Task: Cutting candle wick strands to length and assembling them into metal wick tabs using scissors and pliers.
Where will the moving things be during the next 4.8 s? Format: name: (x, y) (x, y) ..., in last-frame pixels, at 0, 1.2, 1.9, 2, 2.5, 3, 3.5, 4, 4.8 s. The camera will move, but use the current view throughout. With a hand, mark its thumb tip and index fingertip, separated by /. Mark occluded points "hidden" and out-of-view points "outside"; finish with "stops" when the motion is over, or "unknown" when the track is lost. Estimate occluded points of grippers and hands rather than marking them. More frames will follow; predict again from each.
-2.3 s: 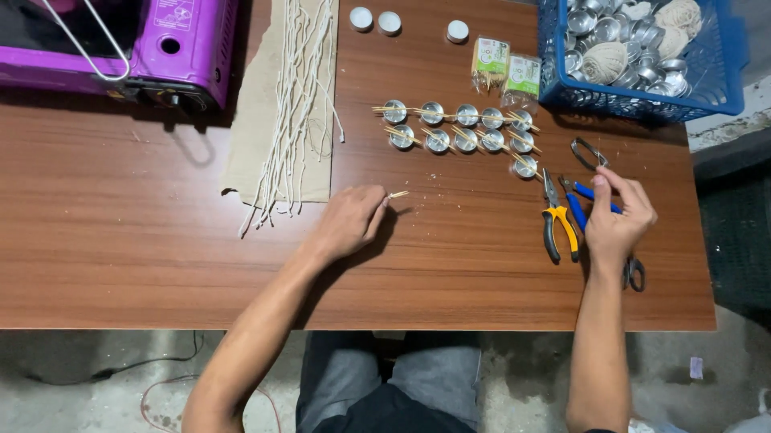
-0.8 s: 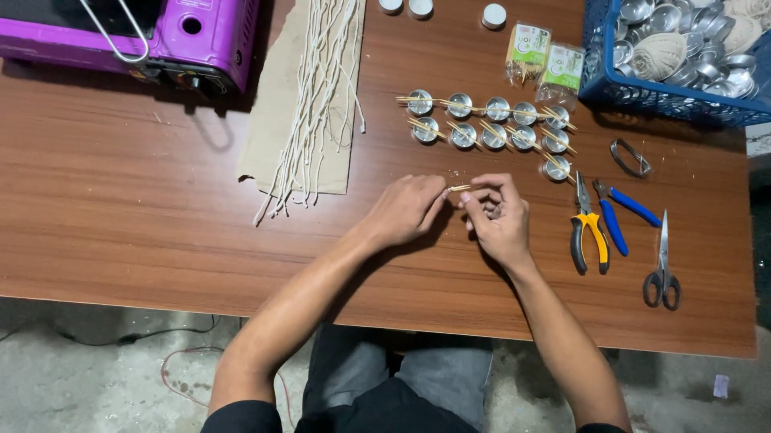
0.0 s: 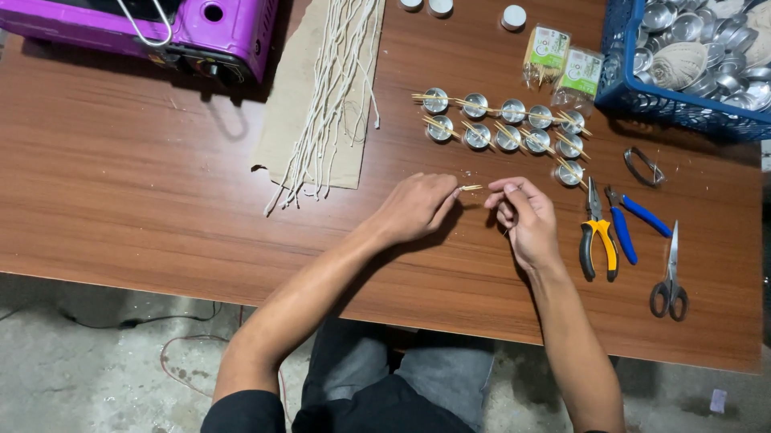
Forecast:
right hand: (507, 185)/(492, 185) (480, 201)/(474, 200) (471, 206)/(464, 188) (470, 208)/(464, 188) (466, 210)/(461, 192) (466, 211)/(465, 194) (468, 206)/(463, 194) (474, 202)/(465, 190) (469, 200)/(465, 195)

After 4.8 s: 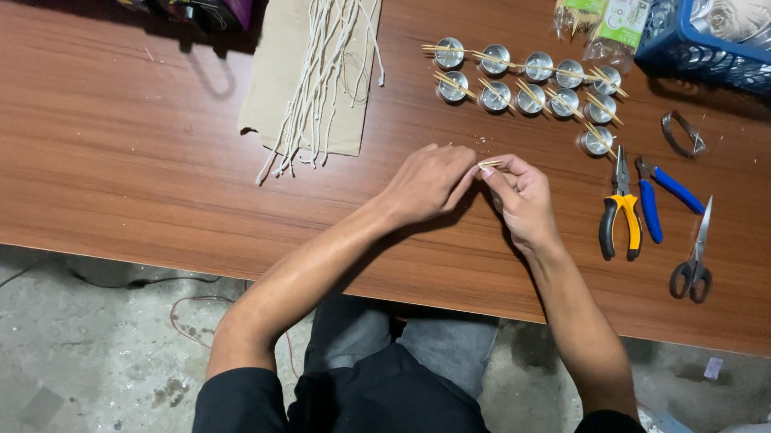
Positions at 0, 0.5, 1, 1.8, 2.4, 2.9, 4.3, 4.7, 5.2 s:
toothpick wick holder with short white wick: (488, 164) (490, 166) (483, 161) (480, 198) (476, 175) (475, 173) (470, 173) (466, 167) (463, 171)
left hand: (474, 174)/(473, 170) (474, 175)/(477, 169) (466, 165)/(467, 173) (469, 193)/(445, 205) (463, 170)/(456, 194) (454, 176)/(461, 195) (458, 170)/(454, 190) (452, 166)/(446, 188) (450, 165)/(434, 186)
right hand: (484, 170)/(479, 164) (484, 170)/(479, 167) (476, 171)/(471, 173) (487, 184)/(482, 190) (480, 187)/(476, 183) (475, 185)/(468, 184) (474, 188)/(465, 183) (471, 206)/(474, 185) (657, 212)/(670, 202)

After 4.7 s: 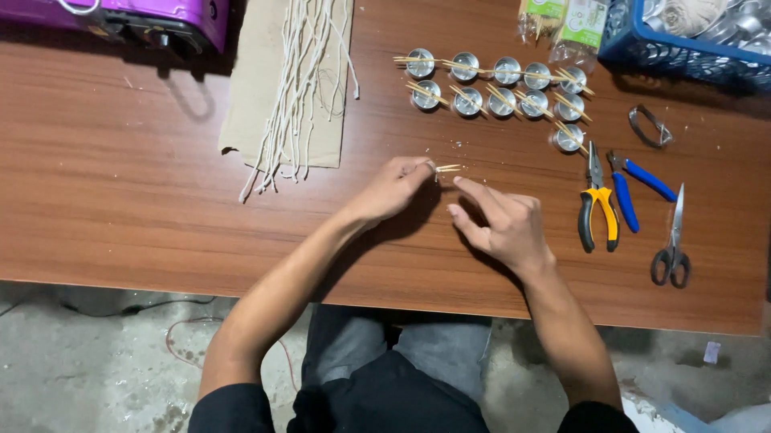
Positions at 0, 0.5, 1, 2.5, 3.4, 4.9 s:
blue-handled wire cutters: (630, 183) (630, 178) (637, 184) (486, 194) (480, 195) (630, 168)
right hand: (453, 206)/(455, 186) (634, 201)/(646, 190) (642, 200)/(651, 200) (491, 200)/(502, 203) (485, 201)/(497, 206) (625, 183)/(634, 182)

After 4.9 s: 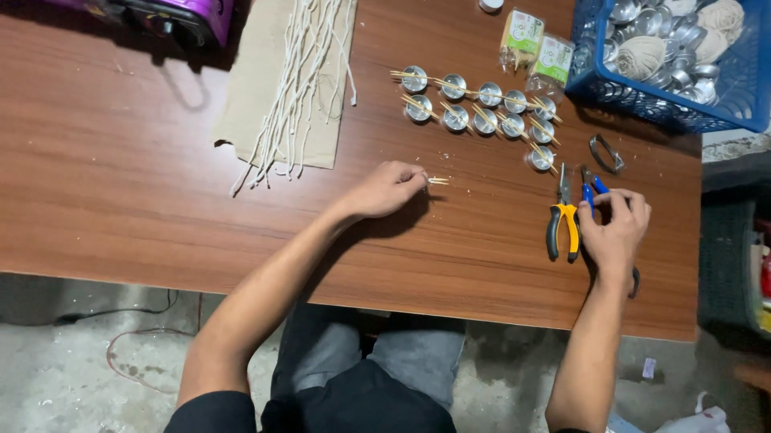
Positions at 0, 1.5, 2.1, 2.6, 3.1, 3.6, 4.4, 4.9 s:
toothpick wick holder with short white wick: (436, 180) (431, 188) (432, 189) (433, 190) (437, 196) (439, 191) (437, 186) (444, 190)
left hand: (423, 177)/(413, 200) (427, 184)/(410, 204) (433, 184)/(416, 205) (429, 186)/(412, 205) (434, 194)/(413, 211) (432, 186)/(417, 206) stops
right hand: (587, 204)/(594, 204) (430, 195)/(431, 189) (433, 195)/(430, 188) (432, 194)/(431, 185) (435, 197)/(432, 199) (439, 194)/(437, 194) (439, 187)/(437, 186) (435, 195)/(436, 190)

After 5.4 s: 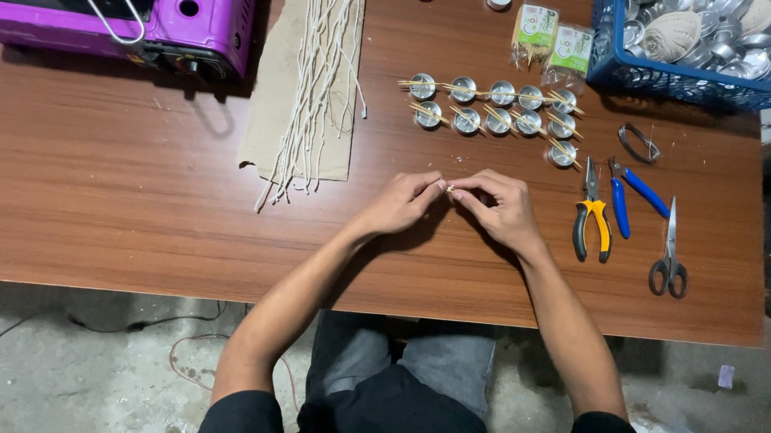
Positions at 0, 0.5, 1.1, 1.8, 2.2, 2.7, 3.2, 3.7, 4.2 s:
yellow and black needle-nose pliers: (592, 209) (592, 209) (585, 207) (568, 199) (552, 214) (511, 203) (504, 203) stops
aluminium tealight cup with wick and toothpicks: (563, 153) (563, 153) (563, 153) (534, 155) stops
right hand: (453, 190)/(449, 184) (449, 193)/(443, 190) (569, 206)/(596, 212) (588, 205)/(586, 220) (576, 214)/(578, 226) (531, 201)/(539, 207) (519, 206)/(527, 213) (516, 206)/(523, 215) (518, 206)/(521, 217)

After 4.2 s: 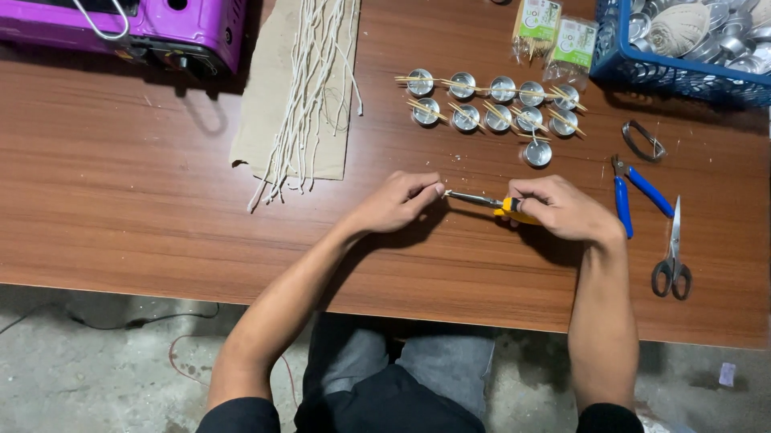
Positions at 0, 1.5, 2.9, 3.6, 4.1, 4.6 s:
right hand: (520, 206)/(523, 217) (517, 209)/(526, 215) (521, 208)/(532, 212) (520, 208)/(530, 212) (516, 212)/(528, 213) (537, 204)/(545, 213)

